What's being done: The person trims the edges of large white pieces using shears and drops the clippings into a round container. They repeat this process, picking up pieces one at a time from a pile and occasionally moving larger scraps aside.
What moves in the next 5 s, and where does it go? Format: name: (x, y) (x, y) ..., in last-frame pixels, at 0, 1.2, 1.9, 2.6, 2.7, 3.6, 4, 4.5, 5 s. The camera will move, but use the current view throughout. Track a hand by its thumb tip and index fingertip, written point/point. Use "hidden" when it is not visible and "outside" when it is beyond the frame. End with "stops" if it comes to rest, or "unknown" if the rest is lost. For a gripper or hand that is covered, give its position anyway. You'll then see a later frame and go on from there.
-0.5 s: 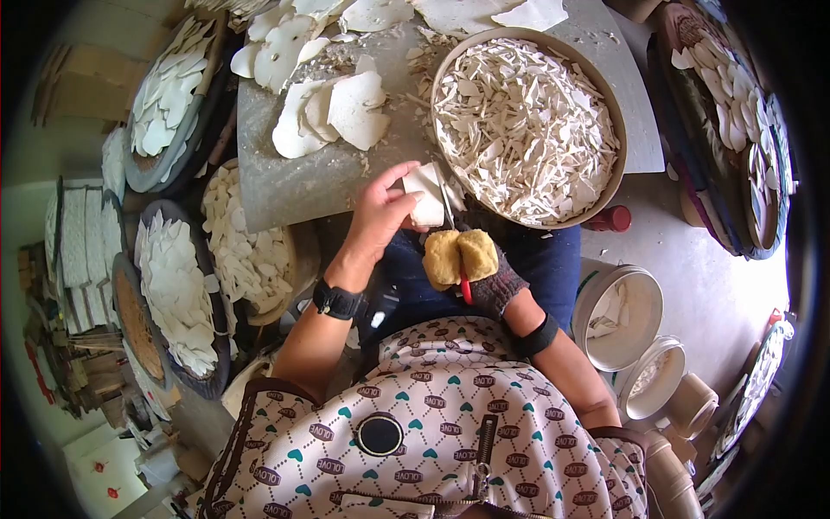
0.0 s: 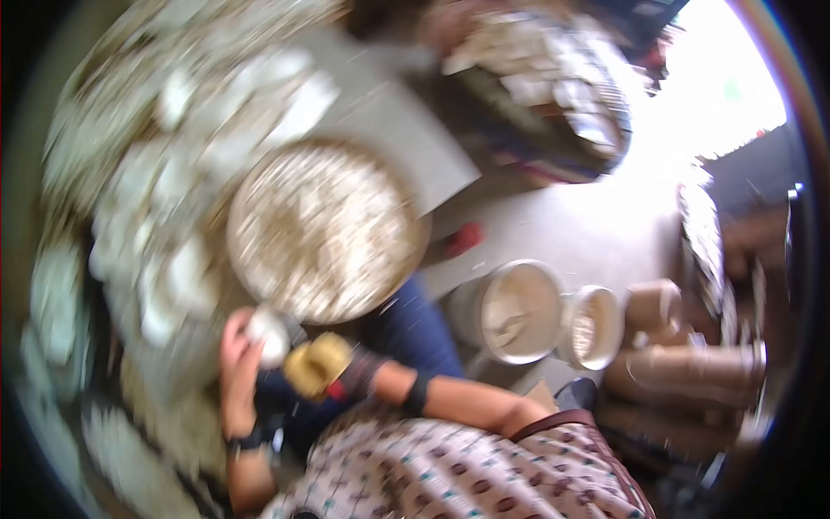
small white slice: (267, 336) (262, 344) (256, 327) (236, 336) (235, 339) (234, 340) (238, 338) (245, 340) (254, 343)
left hand: (262, 341)/(250, 312) (263, 350)/(252, 328) (256, 335)/(244, 315) (233, 342)/(227, 325) (230, 343)/(224, 327) (230, 340)/(225, 324) (232, 342)/(220, 325) (242, 342)/(229, 325) (249, 340)/(239, 323)
right hand: (306, 386)/(305, 373) (287, 361)/(288, 356) (300, 372)/(299, 370) (304, 376)/(304, 368) (303, 374)/(302, 366) (306, 379)/(304, 371) (324, 377)/(302, 376) (305, 371)/(294, 373) (304, 384)/(295, 380)

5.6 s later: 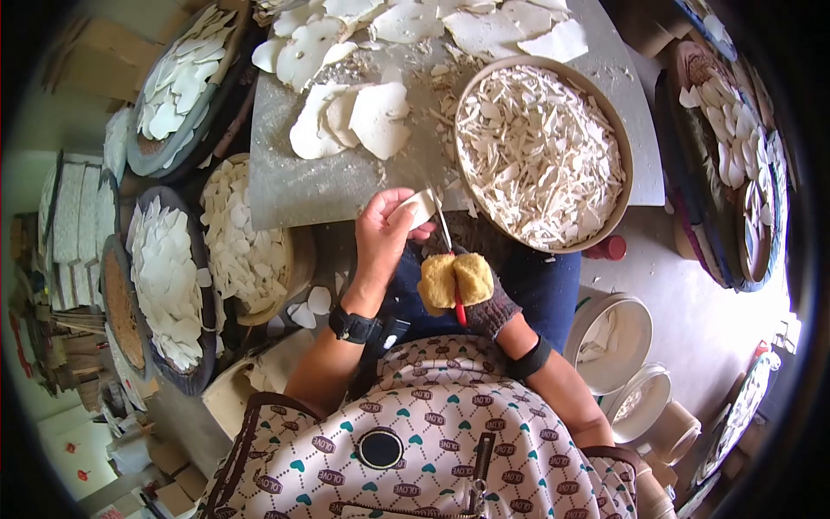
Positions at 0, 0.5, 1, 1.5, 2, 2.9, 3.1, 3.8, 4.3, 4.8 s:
shears with yellow padded handles: (454, 272) (436, 292) (485, 297) (529, 305) (533, 321) (530, 320) (533, 319) (534, 322) (515, 321) (497, 358)
small white slice: (416, 209) (225, 233) hidden hidden hidden hidden hidden hidden hidden hidden
left hand: (415, 206)/(416, 197) (219, 232)/(216, 220) (368, 148)/(364, 105) (399, 148)/(392, 107) (405, 148)/(397, 107) (415, 151)/(404, 108) (411, 151)/(404, 109) (403, 144)/(398, 107) (393, 141)/(382, 108) (390, 140)/(380, 107)
right hand: (436, 292)/(431, 273) (431, 319)/(428, 289) (483, 309)/(487, 299) (526, 302)/(519, 295) (543, 290)/(530, 301) (540, 296)/(526, 300) (543, 295)/(531, 299) (535, 303)/(527, 309) (524, 302)/(511, 305) (501, 352)/(500, 341)

